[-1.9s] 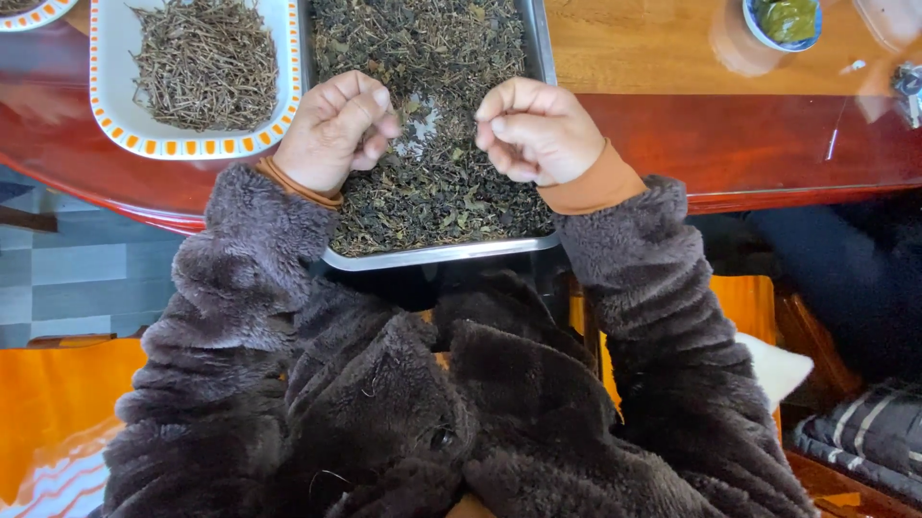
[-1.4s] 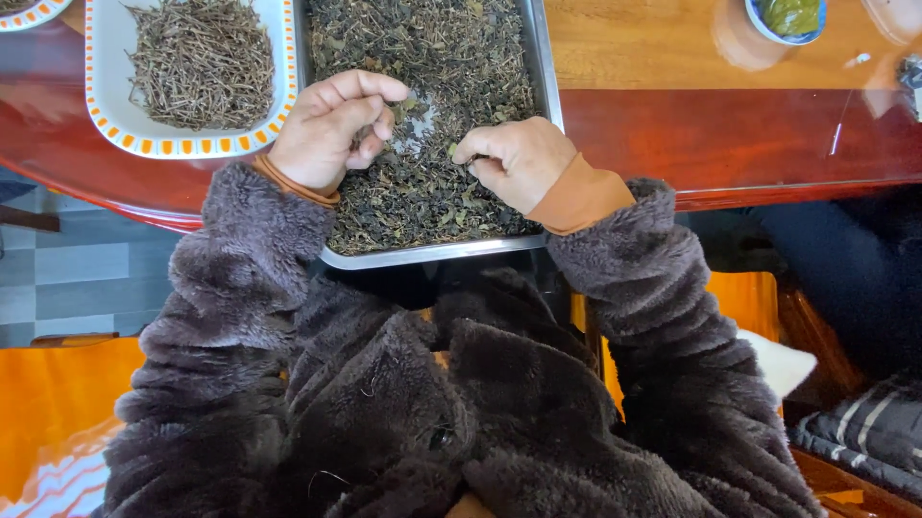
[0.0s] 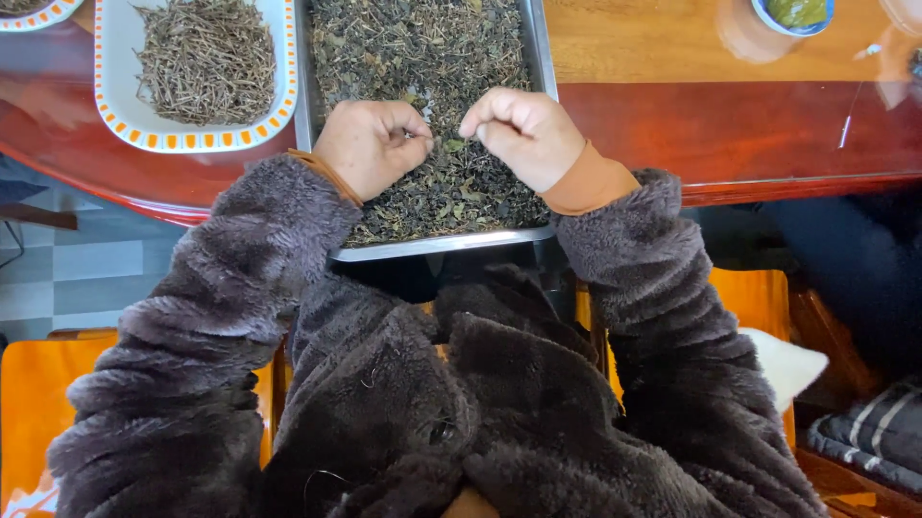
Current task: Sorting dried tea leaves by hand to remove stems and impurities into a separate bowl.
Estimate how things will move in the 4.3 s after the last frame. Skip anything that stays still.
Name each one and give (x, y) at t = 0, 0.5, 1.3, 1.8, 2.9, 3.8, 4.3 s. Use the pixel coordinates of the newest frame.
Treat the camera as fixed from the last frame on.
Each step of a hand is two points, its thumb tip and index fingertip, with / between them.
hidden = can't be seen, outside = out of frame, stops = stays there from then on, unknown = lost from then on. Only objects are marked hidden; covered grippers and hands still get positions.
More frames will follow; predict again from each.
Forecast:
left hand: (434, 137)/(434, 145) (413, 113)/(412, 125) (412, 119)/(415, 113) (413, 116)/(428, 118) (397, 94)/(388, 104) (399, 101)/(391, 108) (419, 126)/(409, 131)
right hand: (486, 124)/(463, 132) (481, 148)/(467, 156) (473, 112)/(484, 125) (453, 108)/(466, 121) (396, 176)/(400, 180) (400, 167)/(402, 175) (448, 112)/(455, 134)

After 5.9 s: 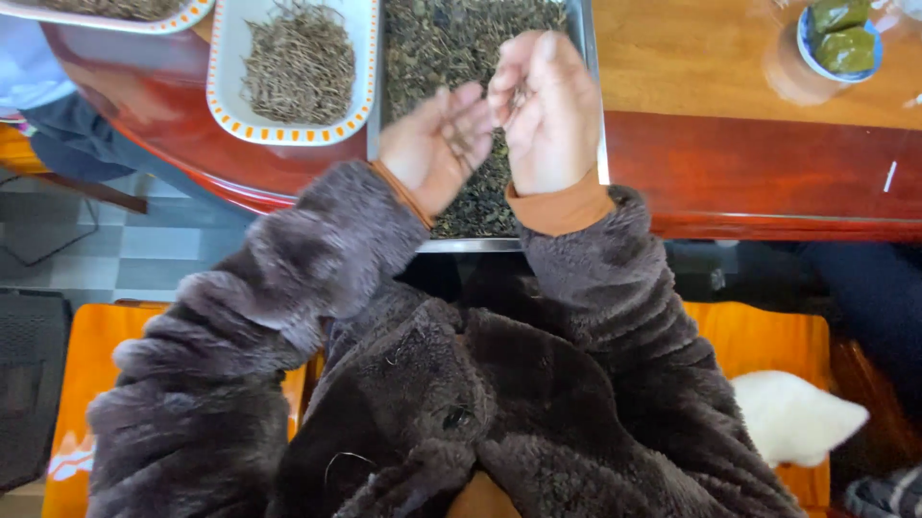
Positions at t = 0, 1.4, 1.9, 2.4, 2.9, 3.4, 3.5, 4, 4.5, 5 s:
thin tea stem: hidden hidden hidden hidden hidden hidden (526, 146) (534, 137) (546, 133) hidden
left hand: (446, 89)/(479, 93) (375, 33)/(374, 45) (489, 145)/(483, 148) (460, 149)/(455, 150) (471, 171)/(453, 163) (465, 150)/(455, 153) (464, 140)/(459, 144) (448, 118)/(458, 107) (454, 169)/(460, 169) (448, 166)/(445, 167)
right hand: (544, 45)/(505, 58) (589, 134)/(585, 141) (549, 157)/(544, 162) (525, 155)/(526, 163) (552, 148)/(544, 158) (538, 150)/(532, 153) (540, 144)/(532, 149) (542, 140)/(548, 142) (553, 131)/(549, 140) (544, 148)/(542, 156)

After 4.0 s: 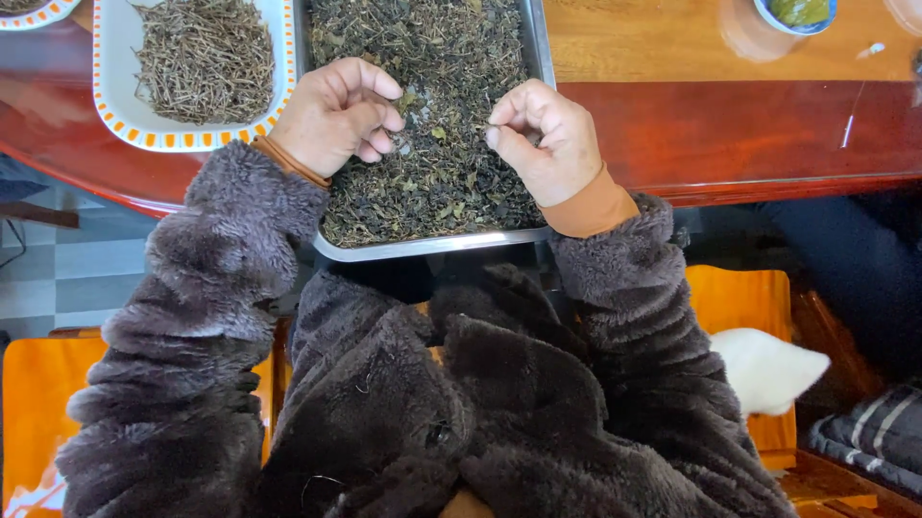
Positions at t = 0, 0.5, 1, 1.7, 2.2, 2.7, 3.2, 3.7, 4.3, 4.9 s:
left hand: (387, 109)/(396, 96) (402, 164)/(409, 164) (396, 160)/(393, 161) (387, 137)/(383, 140) (400, 159)/(393, 162) (383, 124)/(386, 113) (385, 118)/(388, 108) (370, 99)/(382, 90) (394, 133)/(380, 144) (397, 118)/(390, 124)
right hand: (492, 128)/(497, 130) (502, 118)/(499, 128) (496, 135)/(494, 144) (483, 133)/(487, 143) (493, 120)/(495, 114) (440, 146)/(425, 146) (436, 145)/(436, 150) (484, 109)/(489, 117) (498, 107)/(497, 110) (475, 142)/(483, 150)

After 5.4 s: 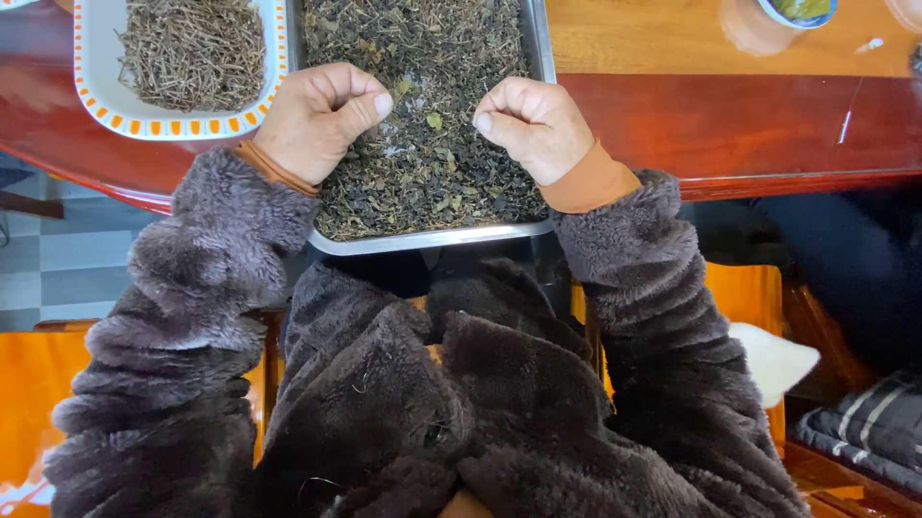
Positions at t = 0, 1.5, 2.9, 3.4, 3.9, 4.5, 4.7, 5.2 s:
left hand: (391, 99)/(384, 109) (395, 130)/(379, 131) (388, 108)/(384, 116) (389, 108)/(381, 117) (342, 174)/(344, 171) (354, 169)/(346, 172) (365, 158)/(357, 161) (359, 119)/(348, 135)
right hand: (478, 116)/(481, 127) (405, 146)/(411, 139) (428, 139)/(435, 148) (422, 159)/(429, 161) (455, 124)/(453, 142) (455, 129)/(454, 134) (450, 142)/(453, 143) (464, 140)/(467, 150)

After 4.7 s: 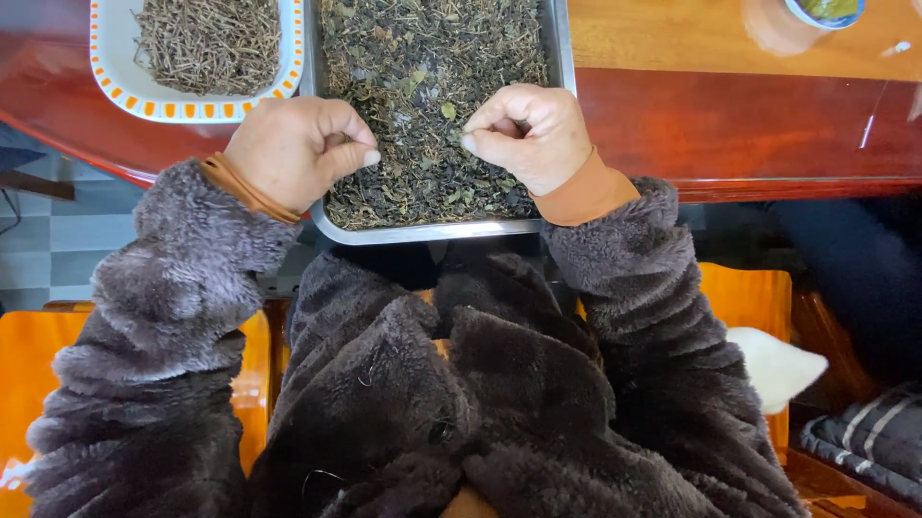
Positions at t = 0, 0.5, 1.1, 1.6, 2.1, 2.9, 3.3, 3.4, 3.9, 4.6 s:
left hand: (377, 149)/(369, 151) (372, 109)/(360, 124) (367, 83)/(391, 93) (400, 124)/(392, 124) (408, 115)/(391, 124) (369, 58)/(398, 90) (399, 90)/(398, 100) (413, 110)/(411, 107) (406, 95)/(402, 102) (379, 74)/(393, 69)
right hand: (463, 135)/(466, 136) (477, 133)/(480, 144) (496, 130)/(489, 128) (419, 135)/(438, 149) (438, 125)/(450, 138) (460, 107)/(466, 124) (477, 112)/(480, 107) (479, 115)/(480, 108) (495, 94)/(498, 104) (418, 127)/(440, 136)

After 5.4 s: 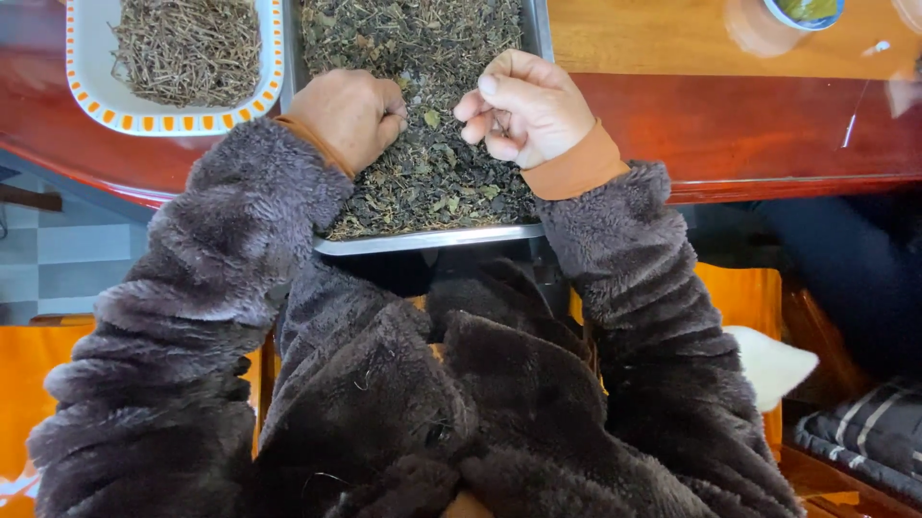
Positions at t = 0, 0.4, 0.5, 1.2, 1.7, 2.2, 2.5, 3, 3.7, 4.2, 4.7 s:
left hand: (403, 119)/(393, 121) (396, 96)/(390, 109) (393, 94)/(387, 109) (403, 106)/(399, 122) (382, 88)/(385, 102) (386, 109)/(401, 99) (380, 101)/(399, 91) (372, 100)/(394, 87) (392, 114)/(405, 102) (395, 116)/(408, 107) (356, 39)/(398, 50)
right hand: (479, 83)/(491, 92) (477, 94)/(464, 87) (469, 80)/(452, 90) (424, 80)/(433, 101) (439, 103)/(427, 102) (448, 88)/(430, 96) (464, 67)/(441, 79) (475, 94)/(455, 78) (476, 51)/(451, 81) (477, 58)/(451, 67) outside/(445, 27)

